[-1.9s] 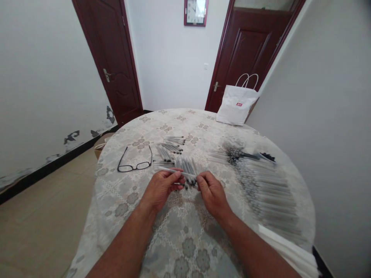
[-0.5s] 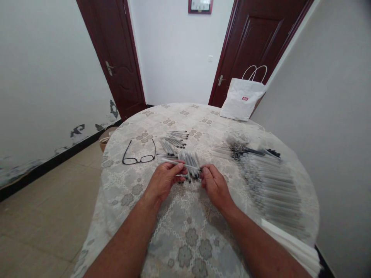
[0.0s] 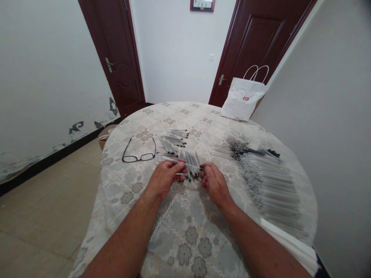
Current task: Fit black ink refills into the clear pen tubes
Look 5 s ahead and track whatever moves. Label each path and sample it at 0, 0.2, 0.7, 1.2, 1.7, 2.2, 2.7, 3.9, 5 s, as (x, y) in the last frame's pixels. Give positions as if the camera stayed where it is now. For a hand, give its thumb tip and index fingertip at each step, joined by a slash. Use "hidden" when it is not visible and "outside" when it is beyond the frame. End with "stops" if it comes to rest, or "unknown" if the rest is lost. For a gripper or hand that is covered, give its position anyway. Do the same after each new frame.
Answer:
clear pen tube: (182, 163) (182, 163) (182, 163) (181, 163) (182, 161) (180, 160) (181, 161) (177, 159) (194, 167)
left hand: (185, 164)/(185, 163) (186, 164)/(185, 163) (185, 164)/(185, 163) (186, 164)/(185, 164) (183, 160)/(182, 161) (180, 159)/(180, 160) (184, 161)/(183, 162) (180, 157)/(179, 159) (192, 170)/(193, 180)
right hand: (206, 168)/(200, 170) (203, 169)/(201, 178) (206, 167)/(201, 177) (205, 167)/(200, 173) (201, 171)/(199, 168) (252, 162)/(247, 161) (253, 155)/(249, 151) (278, 156)/(275, 157) (199, 167)/(197, 158)

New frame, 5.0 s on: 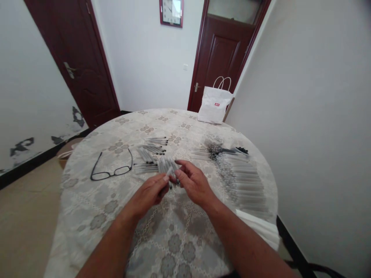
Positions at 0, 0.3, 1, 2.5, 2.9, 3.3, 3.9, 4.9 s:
clear pen tube: (170, 175) (171, 182) (148, 184) (170, 181) hidden hidden hidden hidden
clear pen tube: hidden hidden hidden hidden hidden hidden (188, 177) (158, 171)
left hand: (169, 178)/(171, 188) (176, 184)/(172, 198) (175, 182)/(177, 193) (170, 174)/(169, 176) (167, 174)/(168, 179) (167, 174)/(167, 179) (166, 174)/(167, 179) (155, 166)/(155, 168)
right hand: (176, 173)/(174, 165) (176, 180)/(175, 181) (189, 167)/(190, 171) (176, 188)/(173, 187) (203, 164)/(202, 164) (204, 161)/(202, 161) (189, 166)/(196, 166) (180, 172)/(179, 183)

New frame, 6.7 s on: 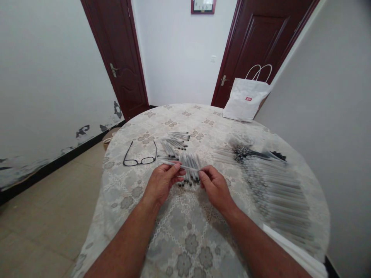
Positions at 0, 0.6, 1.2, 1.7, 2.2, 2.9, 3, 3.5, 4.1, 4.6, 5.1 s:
clear pen tube: (181, 166) (182, 166) (182, 167) (181, 166) (181, 166) (179, 165) (179, 165) (177, 163) (175, 161) (175, 160) (179, 166)
left hand: (180, 165)/(180, 165) (181, 165)/(181, 165) (182, 165)/(181, 165) (182, 165)/(181, 164) (181, 165)/(180, 164) (178, 162)/(178, 165) (178, 162)/(177, 164) (184, 165)/(179, 162) (184, 164)/(178, 163) (185, 165)/(181, 165) (188, 169)/(185, 167)
right hand: (200, 173)/(200, 177) (203, 171)/(201, 171) (204, 171)/(201, 176) (205, 170)/(200, 176) (204, 170)/(199, 175) (199, 175)/(200, 173) (198, 176)/(199, 174) (198, 179)/(193, 175) (223, 174)/(220, 177) (288, 148)/(287, 142) (199, 185)/(197, 184)

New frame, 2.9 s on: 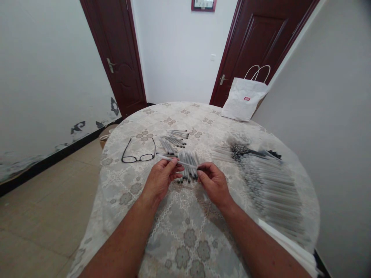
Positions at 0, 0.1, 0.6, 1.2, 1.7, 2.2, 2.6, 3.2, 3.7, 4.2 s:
clear pen tube: (179, 162) (178, 161) (176, 159) (175, 158) (174, 157) (179, 163) (173, 158) (182, 163) (184, 166) (193, 187)
black ink refill: hidden hidden hidden hidden hidden hidden (206, 180) (261, 150) hidden hidden
left hand: (178, 159)/(177, 162) (177, 159)/(176, 161) (183, 161)/(178, 158) (183, 161)/(178, 160) (184, 162)/(180, 162) (187, 166)/(184, 164) (182, 161)/(178, 161) (188, 167)/(189, 169) (190, 171)/(191, 166) (192, 197)/(201, 193)
right hand: (198, 172)/(199, 169) (197, 173)/(198, 170) (196, 175)/(192, 171) (221, 171)/(218, 173) (283, 147)/(282, 141) (198, 181)/(195, 180) (222, 186)/(220, 190) (277, 155)/(272, 156) (268, 155)/(266, 156) (200, 168)/(197, 163)

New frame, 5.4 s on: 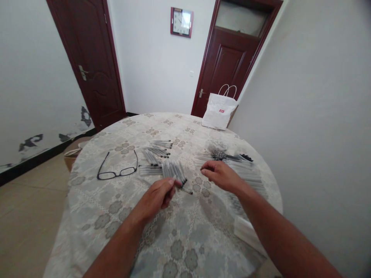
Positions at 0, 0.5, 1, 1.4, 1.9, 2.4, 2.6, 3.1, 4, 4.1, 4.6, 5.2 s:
clear pen tube: (173, 184) (171, 181) (176, 184) (185, 186) hidden hidden hidden hidden hidden hidden hidden hidden
clear pen tube: (185, 190) (185, 190) (185, 190) (185, 190) (185, 190) (185, 190) (185, 190) (185, 190) (186, 191) (189, 191) (174, 172) (170, 179)
left hand: (175, 180)/(180, 187) (173, 179)/(173, 180) (173, 177)/(169, 175) (176, 180)/(176, 185) (173, 178)/(173, 183) (171, 177)/(171, 182) (170, 178)/(171, 182) (170, 178)/(171, 183) (169, 176)/(168, 180) (169, 176)/(168, 181) (170, 176)/(173, 176) (172, 177)/(173, 179)
right hand: (204, 171)/(203, 173) (228, 141)/(226, 138) (185, 194)/(182, 194) (201, 191)/(200, 192) (214, 167)/(212, 168) (211, 169)/(209, 170) (210, 170)/(208, 170) (209, 167)/(207, 168) (198, 195)/(197, 194) (207, 196)/(207, 197) (195, 175)/(194, 176) (187, 179)/(184, 191)

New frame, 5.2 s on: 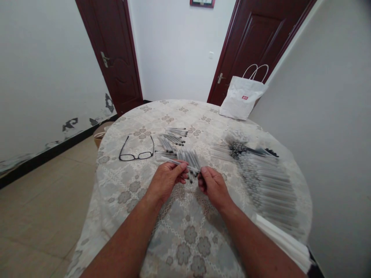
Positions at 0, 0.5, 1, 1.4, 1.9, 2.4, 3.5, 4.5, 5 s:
clear pen tube: (185, 166) (183, 164) (182, 164) (182, 165) (182, 164) (181, 165) (182, 161) (176, 161) (179, 163)
left hand: (188, 164)/(188, 166) (187, 164)/(187, 165) (187, 164)/(187, 165) (187, 164)/(186, 164) (187, 164)/(186, 165) (187, 164)/(186, 165) (179, 155)/(177, 159) (180, 157)/(178, 161) (184, 160)/(184, 164)
right hand: (203, 168)/(199, 179) (202, 171)/(200, 175) (204, 169)/(199, 175) (203, 170)/(199, 172) (203, 169)/(198, 177) (200, 170)/(197, 178) (201, 176)/(198, 177) (231, 167)/(226, 165) (206, 186)/(203, 188)

